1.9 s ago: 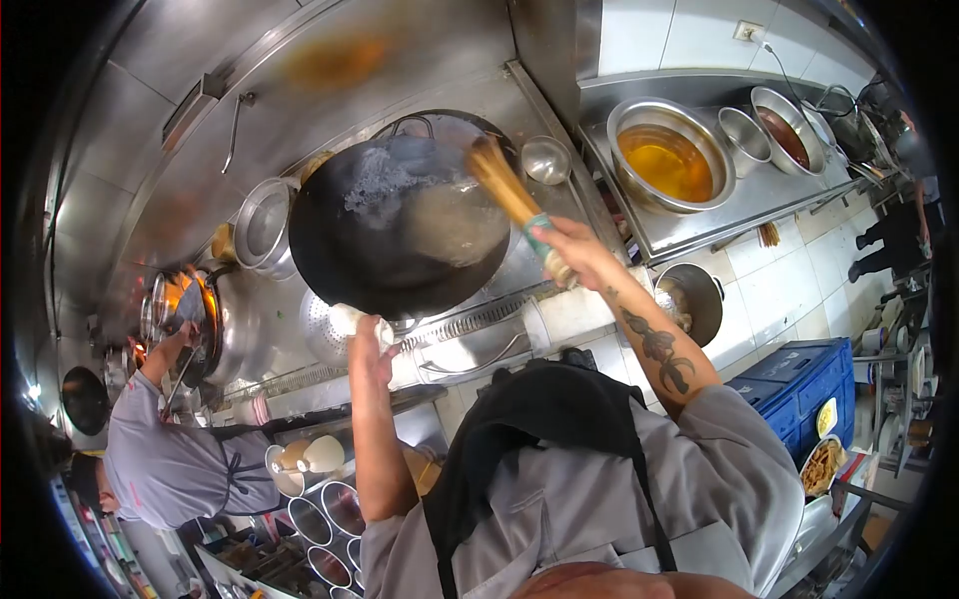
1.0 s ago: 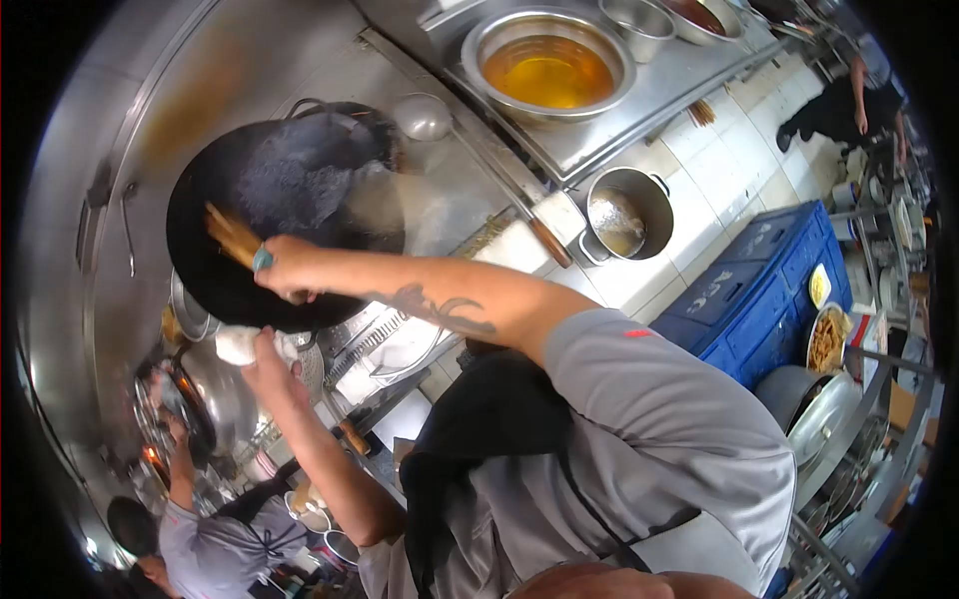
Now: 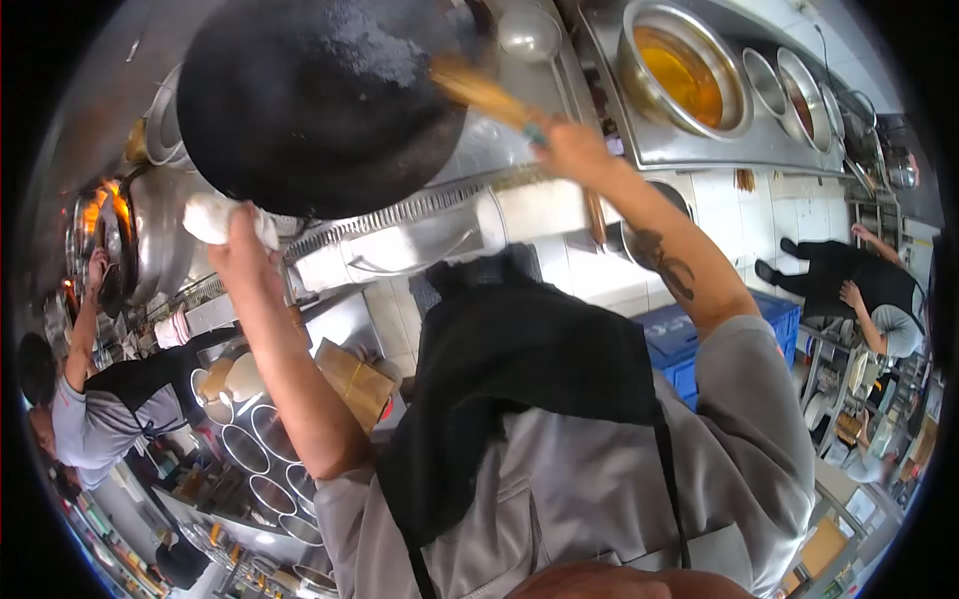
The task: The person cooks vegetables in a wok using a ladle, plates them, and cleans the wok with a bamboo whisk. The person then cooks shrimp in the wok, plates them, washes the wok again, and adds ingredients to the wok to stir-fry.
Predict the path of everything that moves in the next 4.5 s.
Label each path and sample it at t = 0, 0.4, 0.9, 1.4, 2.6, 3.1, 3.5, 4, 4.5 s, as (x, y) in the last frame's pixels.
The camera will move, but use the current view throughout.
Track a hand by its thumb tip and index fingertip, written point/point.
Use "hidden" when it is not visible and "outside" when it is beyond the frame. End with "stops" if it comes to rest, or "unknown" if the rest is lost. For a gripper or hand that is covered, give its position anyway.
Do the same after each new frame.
black wok: (322, 97) (341, 60) (324, 61) stops
bamboo whisk: (494, 102) hidden outside (317, 99) (338, 34) (327, 94) (340, 107) (323, 115) (313, 105)
white cloth: (222, 219) (338, 172) (350, 150) (342, 158) (310, 267) (325, 257) (327, 260) (328, 268) (328, 268)
left hand: (249, 202)/(241, 200) (342, 155)/(351, 154) (352, 135)/(360, 132) (336, 140)/(356, 139) (321, 276)/(301, 264) (336, 275)/(298, 258) (346, 279)/(297, 256) (339, 224)/(297, 183) (381, 198)/(350, 140)

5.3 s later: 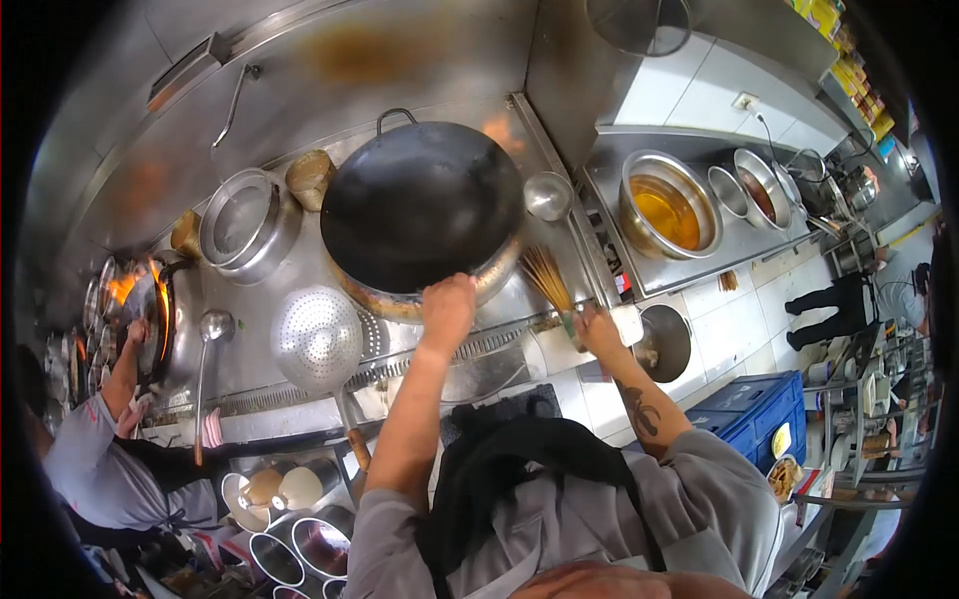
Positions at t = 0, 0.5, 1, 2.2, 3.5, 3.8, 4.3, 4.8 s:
steel ladle with wooden handle: (580, 252) (600, 256) (718, 238) (643, 226) hidden hidden (430, 287) (479, 273)
left hand: (473, 281)/(466, 290) (503, 301)/(496, 292) (586, 397)/(569, 371) (496, 453)/(487, 452) outside outside outside outside
right hand: (580, 322)/(587, 304) (608, 297)/(608, 293) (716, 304)/(716, 286) (683, 279)/(666, 256) (466, 415)/(472, 418) (454, 417)/(460, 421) (454, 339)/(463, 341) (499, 284)/(505, 290)

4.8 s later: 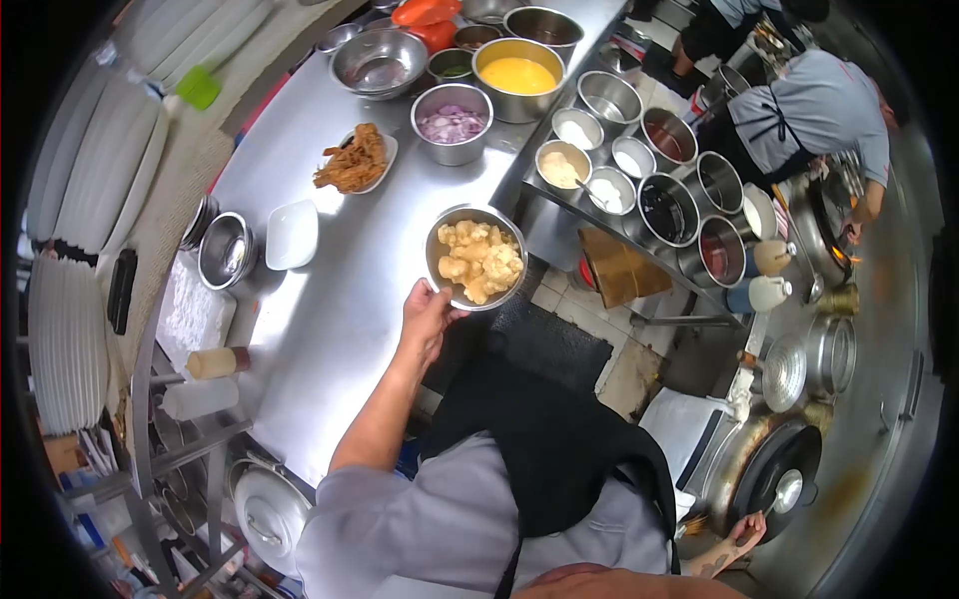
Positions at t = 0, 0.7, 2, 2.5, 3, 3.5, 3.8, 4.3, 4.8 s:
steel ladle with wooden handle: (769, 511) (765, 516) (790, 472) (766, 259) (704, 182) (716, 164) (718, 166) (724, 170) (763, 175)
small steel bowl: (475, 258) (467, 245) (490, 219) (632, 195) (610, 128) (613, 111) (608, 105) (619, 103) (663, 118)
fried shrimp pieces: (479, 259) (467, 248) (484, 217) (627, 193) (601, 130) (604, 114) (599, 107) (612, 104) (659, 117)
left hand: (449, 286)/(448, 281) (461, 283)/(462, 275) (476, 252)/(472, 249) (613, 218)/(609, 214) (593, 146)/(590, 145) (597, 126)/(595, 125) (593, 120)/(591, 119) (604, 115)/(601, 115) (648, 127)/(645, 126)
right hand: (763, 519)/(760, 521) (759, 526)/(756, 525) (759, 509)/(765, 487) (762, 314)/(753, 298) (702, 218)/(698, 220) (727, 193)/(720, 194) (727, 204)/(720, 200) (737, 210)/(727, 202) (791, 239)/(768, 215)

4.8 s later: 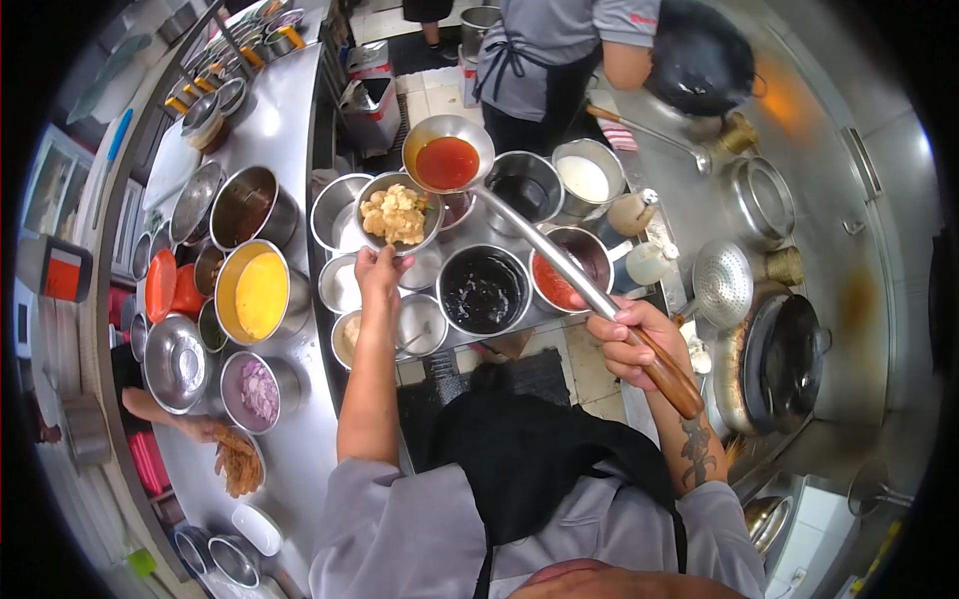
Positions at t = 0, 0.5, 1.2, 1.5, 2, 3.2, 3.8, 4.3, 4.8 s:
steel ladle with wooden handle: (539, 244) (767, 398) (790, 429) (802, 436) (807, 439) (793, 439) (789, 439) (797, 434) (796, 443)
small steel bowl: (399, 214) (664, 264) (782, 357) (799, 348) (812, 355) (587, 284) hidden hidden hidden
fried shrimp pieces: (396, 214) (629, 242) (754, 328) (778, 329) (769, 370) (774, 362) stops
left hand: (391, 245)/(388, 244) (642, 285)/(639, 277) (771, 356)/(769, 356) (789, 344)/(786, 344) (801, 352)/(804, 352) (564, 330)/(565, 331) (411, 484)/(411, 479) (509, 437)/(508, 435) (671, 343)/(667, 330)
right hand: (625, 316)/(577, 300) (777, 461)/(762, 441) (771, 447)/(770, 445) (780, 461)/(779, 457) (788, 460)/(787, 462) (764, 471)/(776, 462) (766, 471)/(777, 460) (773, 469)/(783, 458) (773, 470)/(775, 462)

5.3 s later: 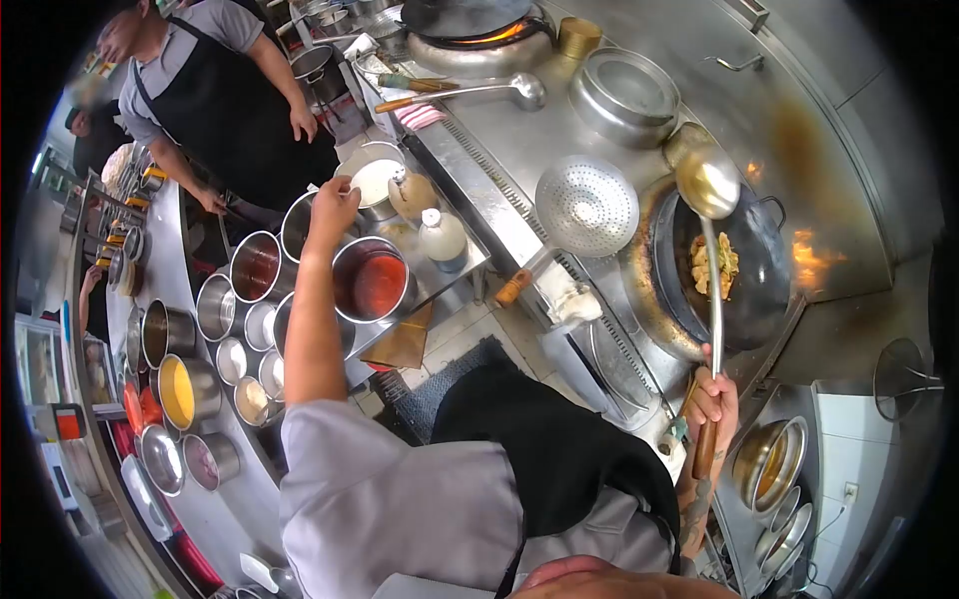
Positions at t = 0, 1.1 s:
steel ladle with wooden handle: (713, 292) (487, 182)
left hand: (351, 190)/(344, 180) (384, 199)/(376, 178)
right hand: (722, 377)/(707, 348) (515, 237)/(504, 225)

